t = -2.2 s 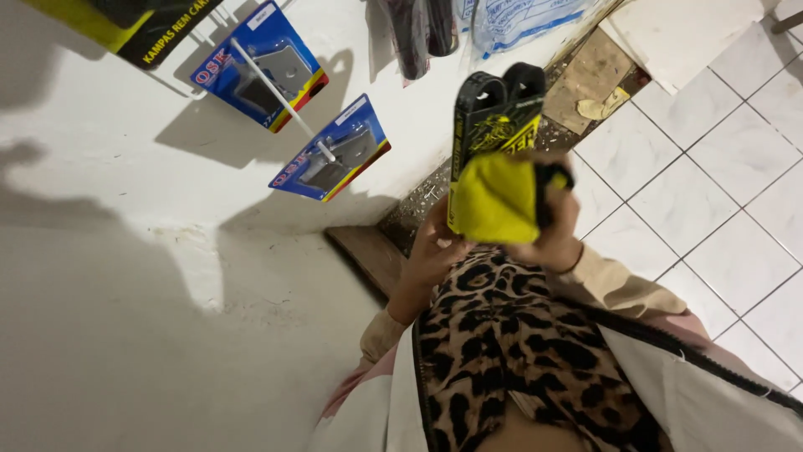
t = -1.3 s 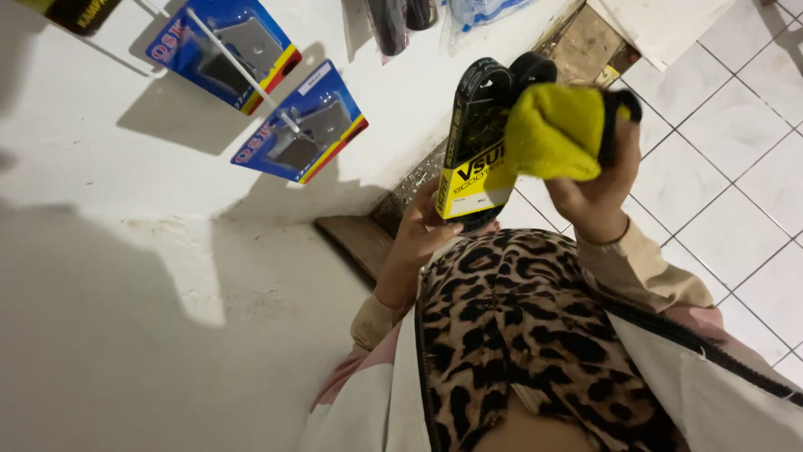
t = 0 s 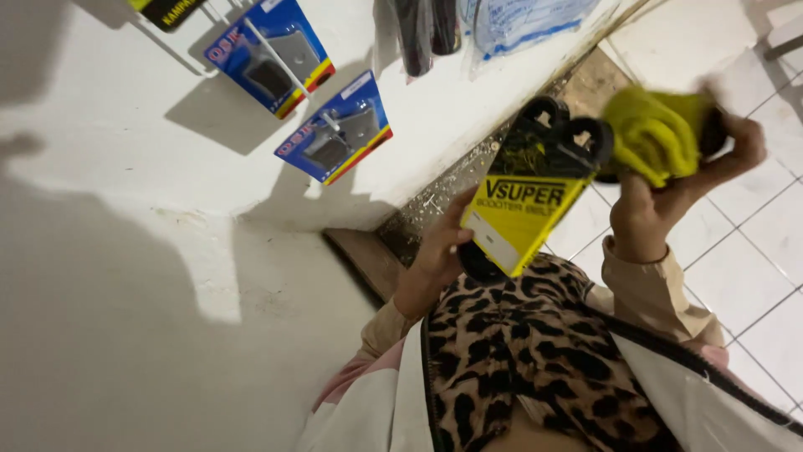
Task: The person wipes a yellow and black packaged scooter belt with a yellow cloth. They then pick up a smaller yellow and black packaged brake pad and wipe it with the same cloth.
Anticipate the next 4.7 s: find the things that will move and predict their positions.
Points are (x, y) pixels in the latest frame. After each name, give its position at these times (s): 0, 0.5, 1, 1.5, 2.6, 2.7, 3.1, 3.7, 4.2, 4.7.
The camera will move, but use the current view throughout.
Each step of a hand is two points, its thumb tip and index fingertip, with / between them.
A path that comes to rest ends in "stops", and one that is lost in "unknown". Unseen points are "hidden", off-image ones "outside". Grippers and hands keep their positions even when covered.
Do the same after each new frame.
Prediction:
yellow and black packaged scooter belt: (529, 188) (490, 158) (484, 154) (578, 105) (659, 50) (658, 48) (669, 56) (674, 57) (657, 68) (636, 42)
yellow cloth with black edge: (659, 133) (557, 211) (517, 253) (537, 211) (571, 192) (576, 194) (584, 196) (587, 199) (581, 203) (561, 209)
yellow and black packaged brake pad: (166, 9) (166, 9) (166, 9) (166, 9) (166, 9) (166, 9) outside outside outside (199, 113)
left hand: (470, 238)/(484, 190) (471, 230)/(466, 183) (467, 218)/(468, 182) (434, 198)/(458, 164) (292, 306)/(276, 242) (286, 231)/(279, 185) (216, 40)/outside (194, 8)/outside (240, 46)/(234, 8) (272, 170)/(258, 145)
right hand: (634, 160)/(736, 117) (556, 183)/(525, 180) (515, 232)/(497, 225) (546, 187)/(532, 163) (595, 167)/(580, 135) (600, 166)/(587, 138) (612, 167)/(600, 142) (613, 170)/(601, 148) (604, 176)/(592, 152) (589, 181)/(570, 148)

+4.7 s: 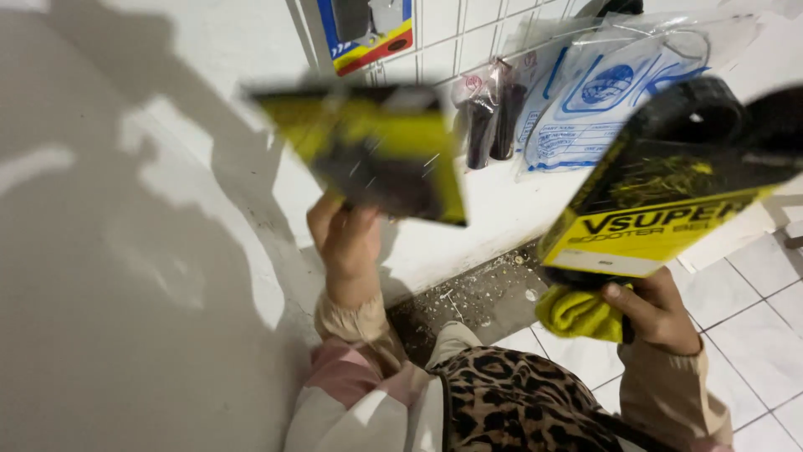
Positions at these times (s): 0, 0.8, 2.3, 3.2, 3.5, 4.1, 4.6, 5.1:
yellow and black packaged scooter belt: (665, 195) (484, 74) (434, 75) (447, 87) (462, 93) (449, 69) (453, 62) (452, 56)
yellow cloth with black edge: (582, 314) (486, 251) (496, 255) (503, 236) (521, 237) (531, 209) (509, 222) (500, 208)
yellow and black packaged brake pad: (373, 153) (367, 225) (350, 212) (355, 211) (354, 213) (364, 209) stops
left hand: (372, 208)/(373, 187) (371, 257)/(374, 246) (359, 252)/(360, 234) (362, 251)/(363, 241) stops
right hand: (610, 295)/(598, 263) (496, 203)/(469, 192) (505, 208)/(446, 171) (508, 183)/(466, 177) (529, 182)/(488, 189) (489, 228)/(519, 173) (527, 174)/(485, 165) (510, 151)/(471, 131)

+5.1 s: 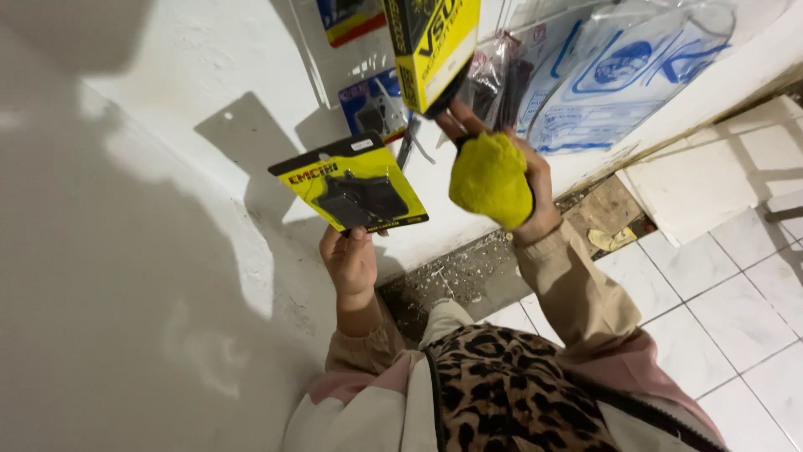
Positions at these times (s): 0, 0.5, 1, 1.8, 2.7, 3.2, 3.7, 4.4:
yellow and black packaged scooter belt: (435, 25) outside (408, 89) stops
yellow cloth with black edge: (491, 180) (456, 141) (523, 186) (596, 275) (589, 288) (553, 299) (572, 284) (565, 278)
yellow and black packaged brake pad: (351, 187) (349, 183) (353, 183) (548, 242) (551, 244) (550, 241) (560, 240) (568, 232)
left hand: (361, 231)/(361, 218) (358, 225)/(356, 208) (361, 231)/(353, 208) (521, 282)/(531, 271) (512, 287)/(519, 275) (510, 283)/(515, 274) (519, 289)/(530, 278) (516, 289)/(525, 272)
right hand: (497, 120)/(457, 103) (451, 92)/(413, 81) (534, 174)/(499, 157) (571, 287)/(640, 244) (587, 310)/(607, 286) (548, 305)/(566, 288) (570, 312)/(587, 264) (558, 305)/(582, 265)

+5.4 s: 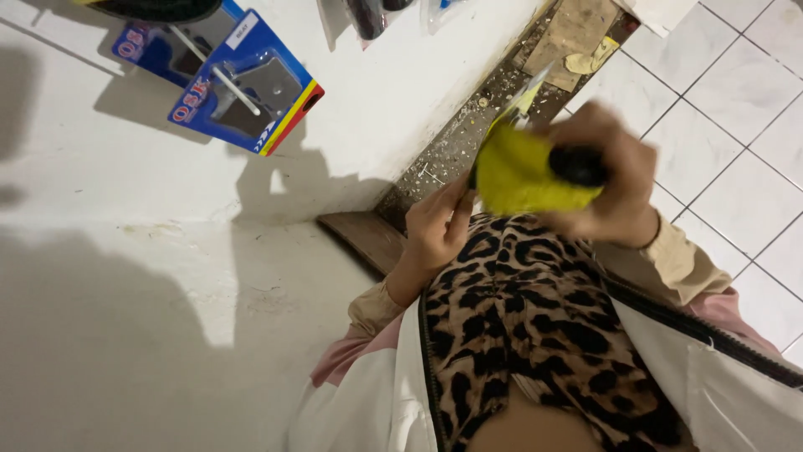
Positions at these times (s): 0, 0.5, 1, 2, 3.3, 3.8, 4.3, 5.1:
yellow cloth with black edge: (533, 169) (550, 139) (552, 149) (556, 162) (546, 149) (565, 138) (541, 168) (556, 140)
yellow and black packaged brake pad: (512, 113) (496, 120) (500, 122) (518, 124) (530, 96) (499, 130) (500, 126) (489, 134)
right hand: (527, 190)/(553, 142) (525, 157)/(580, 109) (540, 176)/(568, 103) (552, 191)/(559, 122) (530, 170)/(570, 118) (548, 162)/(586, 103) (537, 194)/(550, 131) (539, 179)/(567, 108)

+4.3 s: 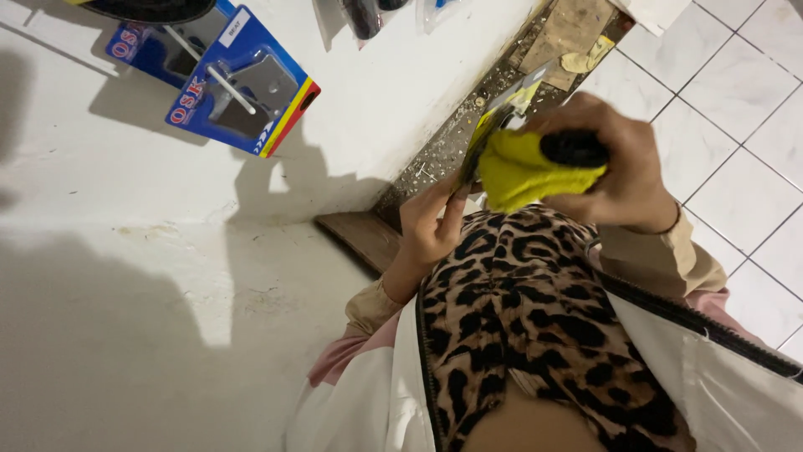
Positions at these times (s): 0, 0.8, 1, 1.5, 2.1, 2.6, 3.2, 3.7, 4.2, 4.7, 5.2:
yellow cloth with black edge: (537, 167) (551, 139) (561, 135) (576, 144) (582, 135) (595, 115) (596, 104) (574, 140) (545, 172) (530, 191) (531, 184)
yellow and black packaged brake pad: (496, 126) (485, 134) (486, 138) (483, 138) (497, 138) (499, 145) (484, 138) (472, 133) (458, 120) (474, 128) (472, 132)
left hand: (467, 192)/(466, 167) (468, 194)/(468, 168) (470, 197)/(476, 174) (455, 201)/(468, 186) (469, 196)/(473, 177) (473, 202)/(481, 183) (453, 196)/(463, 178) (444, 191)/(453, 182) (446, 190)/(450, 171) (457, 194)/(462, 171) (461, 198)/(469, 186)
right hand: (534, 193)/(545, 130) (535, 178)/(562, 107) (541, 169)/(583, 91) (564, 177)/(594, 105) (584, 171)/(588, 92) (569, 148)/(623, 76) (579, 145)/(624, 65) (561, 173)/(591, 111) (544, 199)/(540, 149) (530, 216)/(517, 161) (528, 203)/(534, 157)

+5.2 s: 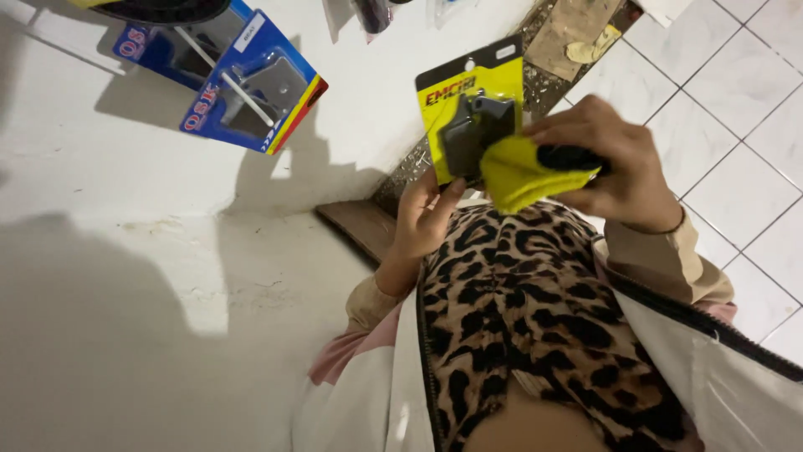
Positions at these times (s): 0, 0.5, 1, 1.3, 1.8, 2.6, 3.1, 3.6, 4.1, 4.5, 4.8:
yellow cloth with black edge: (534, 173) (564, 138) (559, 140) (558, 136) (552, 143) (558, 133) (537, 147) (507, 174) (493, 193) (502, 197) (523, 185)
yellow and black packaged brake pad: (473, 116) (491, 128) (494, 133) (490, 132) (497, 130) (503, 134) (488, 129) (486, 125) (496, 128) (515, 128) (511, 128)
left hand: (460, 186)/(469, 174) (468, 189)/(479, 168) (478, 200)/(487, 170) (476, 200)/(485, 181) (486, 213)/(493, 186) (475, 197)/(489, 168) (446, 174)/(485, 147) (472, 210)/(476, 175) (460, 196)/(459, 157) (471, 208)/(473, 164) (476, 208)/(471, 163)
right hand: (531, 193)/(539, 145) (548, 162)/(576, 107) (540, 166)/(579, 114) (540, 162)/(572, 104) (527, 166)/(573, 113) (541, 165)/(585, 101) (522, 176)/(564, 125) (504, 204)/(527, 150) (500, 216)/(503, 164) (503, 230)/(519, 181) (522, 212)/(557, 170)

